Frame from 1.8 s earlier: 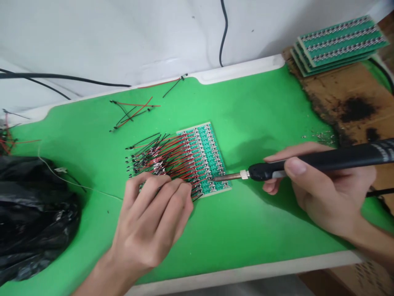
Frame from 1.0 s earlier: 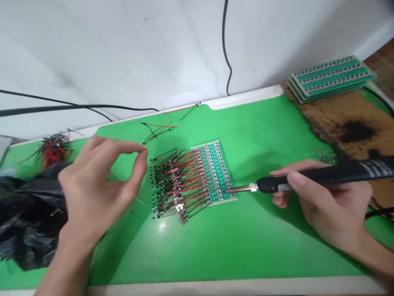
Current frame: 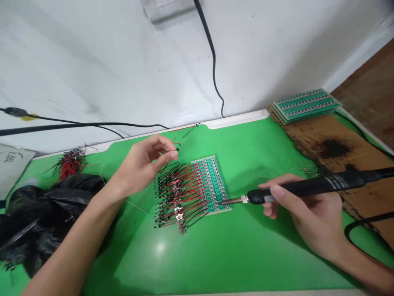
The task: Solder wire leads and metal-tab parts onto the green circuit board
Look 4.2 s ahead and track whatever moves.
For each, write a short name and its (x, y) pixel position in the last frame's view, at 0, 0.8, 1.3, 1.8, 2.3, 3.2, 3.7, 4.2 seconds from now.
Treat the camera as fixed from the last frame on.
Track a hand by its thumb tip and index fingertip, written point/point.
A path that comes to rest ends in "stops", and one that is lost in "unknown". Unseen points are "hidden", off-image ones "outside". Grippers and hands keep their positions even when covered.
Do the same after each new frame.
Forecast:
black soldering iron: (302, 188) hidden hidden (301, 197) (307, 199) (296, 197) (298, 197) (300, 197)
short wire lead with black tip: (172, 152) outside outside hidden hidden hidden hidden hidden
red and black wire lead: (161, 151) (161, 151) (161, 151) (161, 151) (154, 154) (141, 161) (146, 170) (150, 170)
left hand: (176, 151)/(173, 151) outside outside (124, 168)/(124, 169) (154, 153)/(148, 155) (131, 169)/(140, 164) (139, 176)/(138, 178) (135, 170)/(135, 168)

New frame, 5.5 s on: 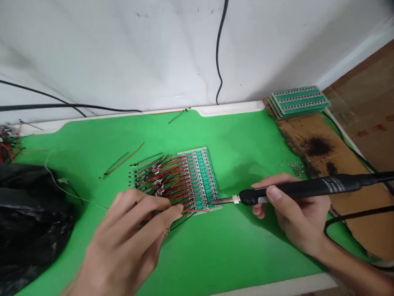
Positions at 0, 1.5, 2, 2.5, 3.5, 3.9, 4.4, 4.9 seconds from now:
black soldering iron: (295, 190) (284, 189) (281, 189) (280, 189) (280, 190) (280, 190) (280, 191) (288, 188)
red and black wire lead: (188, 212) (189, 206) (189, 206) (190, 206) (189, 206) (189, 205) stops
left hand: (166, 224)/(196, 210) (176, 213)/(181, 213) (173, 215)/(180, 216) (177, 217)/(184, 215) (176, 216)/(183, 214) (176, 217)/(183, 215) (176, 217)/(183, 215) (181, 212)/(186, 209)
right hand: (265, 184)/(255, 188) (259, 185)/(255, 188) (260, 187)/(255, 189) (258, 186)/(252, 187) (258, 187)/(252, 187) (259, 187)/(253, 186) (262, 188)/(254, 187) (266, 182)/(258, 184)

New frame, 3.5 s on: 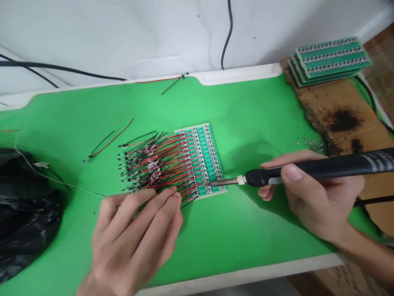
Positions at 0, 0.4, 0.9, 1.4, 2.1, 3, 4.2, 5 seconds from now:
black soldering iron: (305, 170) (306, 170) (306, 172) (317, 168) (322, 166) (310, 165) (309, 169) (312, 160)
red and black wire lead: (188, 190) (188, 189) (188, 189) (189, 187) (190, 183) (96, 149) (150, 137) (190, 183)
left hand: (173, 201)/(181, 199) (173, 203)/(180, 200) (173, 202)/(181, 200) (179, 197)/(185, 194) (182, 188)/(183, 193) (82, 141)/(79, 127) (158, 143)/(154, 143) (170, 192)/(180, 186)
right hand: (273, 168)/(266, 168) (275, 168)/(268, 167) (279, 168)/(268, 168) (286, 161)/(274, 164) (281, 160)/(269, 164) (276, 161)/(266, 164) (277, 164)/(266, 167) (276, 157)/(262, 163)

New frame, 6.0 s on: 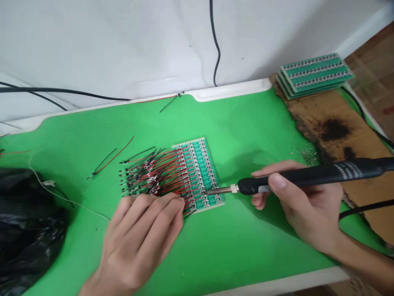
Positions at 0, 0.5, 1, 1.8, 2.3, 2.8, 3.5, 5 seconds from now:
black soldering iron: (295, 178) (296, 179) (295, 179) (293, 180) (297, 181) (306, 179) (328, 181) (327, 187)
left hand: (175, 205)/(182, 204) (175, 204)/(181, 204) (177, 204)/(182, 203) (179, 205)/(182, 204) (178, 205)/(183, 205) (178, 202)/(184, 202) (164, 93)/(163, 88) unknown
right hand: (266, 174)/(255, 177) (269, 176)/(256, 177) (266, 177)/(257, 176) (267, 177)/(257, 177) (269, 177)/(259, 178) (274, 174)/(263, 177) (284, 176)/(263, 184) (280, 180)/(263, 186)

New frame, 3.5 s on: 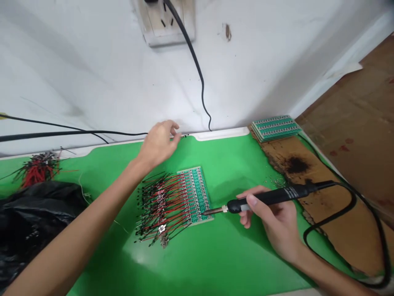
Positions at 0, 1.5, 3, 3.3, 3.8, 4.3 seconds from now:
black soldering iron: (271, 197) (269, 201) (259, 202) (259, 201) (259, 203) (263, 212)
red and black wire lead: (181, 136) hidden (185, 220) stops
right hand: (245, 193)/(237, 201) (243, 196)/(238, 203) (242, 200)/(237, 203) (242, 200)/(237, 203) (243, 203)/(236, 202) (245, 212)/(238, 205)

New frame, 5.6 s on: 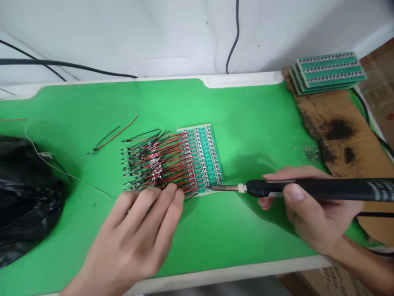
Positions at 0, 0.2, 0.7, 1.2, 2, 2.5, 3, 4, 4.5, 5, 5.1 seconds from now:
black soldering iron: (309, 189) (309, 189) (307, 189) (306, 189) (305, 189) (304, 189) (304, 189) (305, 189) (310, 189) (315, 189) (319, 185)
left hand: (172, 207)/(180, 195) (171, 209)/(180, 196) (171, 213)/(179, 198) (170, 213)/(179, 200) (167, 202)/(175, 193) (164, 208)/(179, 200) (163, 207)/(179, 199) (164, 209)/(180, 198) (167, 211)/(180, 198) (169, 205)/(179, 199) (171, 203)/(180, 200)

